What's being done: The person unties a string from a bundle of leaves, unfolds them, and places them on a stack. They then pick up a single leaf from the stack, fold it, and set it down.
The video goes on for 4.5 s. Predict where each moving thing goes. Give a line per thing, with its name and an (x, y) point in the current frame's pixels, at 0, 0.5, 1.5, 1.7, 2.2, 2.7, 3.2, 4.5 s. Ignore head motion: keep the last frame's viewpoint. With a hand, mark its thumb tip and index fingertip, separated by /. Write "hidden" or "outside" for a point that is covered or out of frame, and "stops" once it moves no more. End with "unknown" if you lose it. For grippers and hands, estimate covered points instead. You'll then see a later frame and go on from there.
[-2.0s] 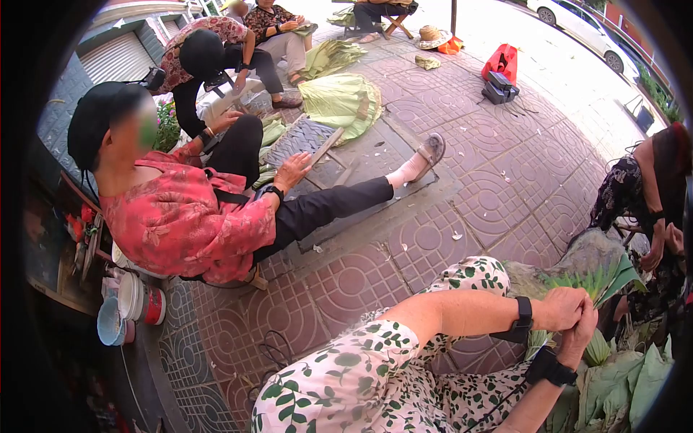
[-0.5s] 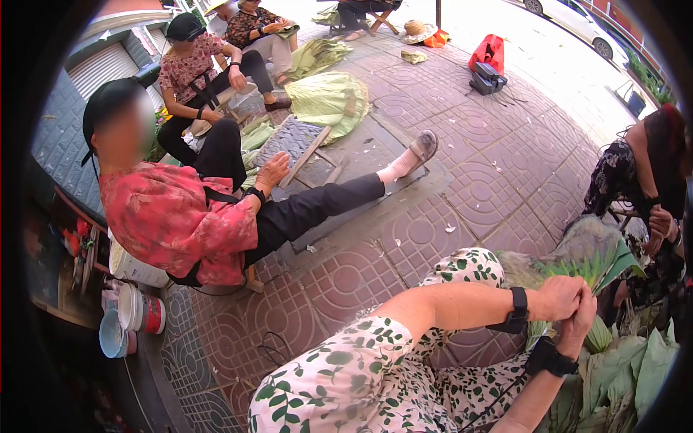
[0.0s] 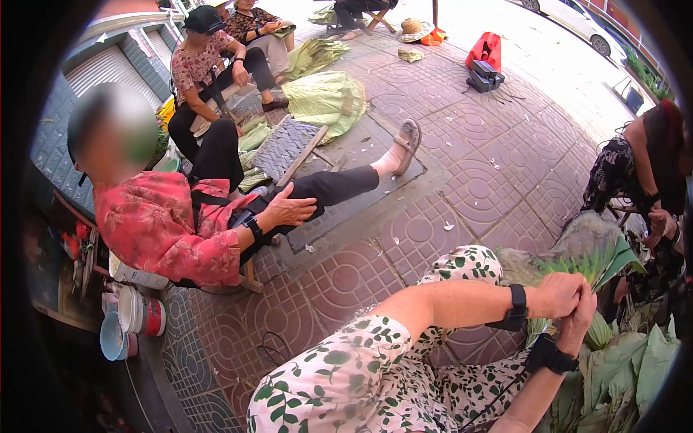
folded green and grey lotus leaf: (578, 260) (579, 262) (590, 296) (589, 313) (583, 327) (577, 311) stops
right hand: (583, 281)/(579, 283) (583, 280)/(579, 284) (596, 301)/(594, 296) (602, 317)/(599, 312) (603, 329)/(600, 322) (598, 313)/(596, 305) stops

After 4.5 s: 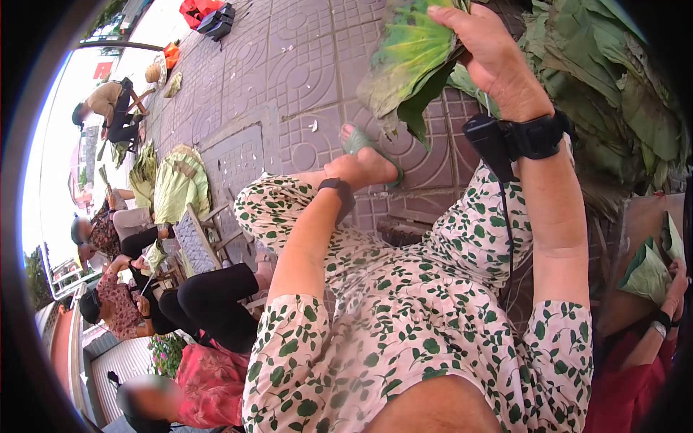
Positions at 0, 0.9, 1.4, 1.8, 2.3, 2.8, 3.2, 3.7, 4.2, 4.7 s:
folded green and grey lotus leaf: (414, 50) (411, 55) (412, 56) (405, 53) (407, 50) (399, 37) (400, 31) (414, 8) outside outside
left hand: (362, 170)/(350, 166) (363, 183)/(353, 166) (342, 197)/(342, 192) (356, 193)/(357, 185) (342, 192)/(342, 188) (344, 192)/(342, 183) (347, 166)/(347, 160) (380, 79)/(384, 68) (382, 20)/(389, 24) (378, 13)/(386, 20)
right hand: (440, 6)/(425, 6) (437, 14)/(431, 8) (438, 12)/(422, 10) (422, 16)/(409, 17) (426, 14)/(413, 13) (418, 11)/(407, 10) (414, 18)/(403, 15) (417, 16)/(406, 13) (415, 5)/outside (392, 5)/(389, 4)

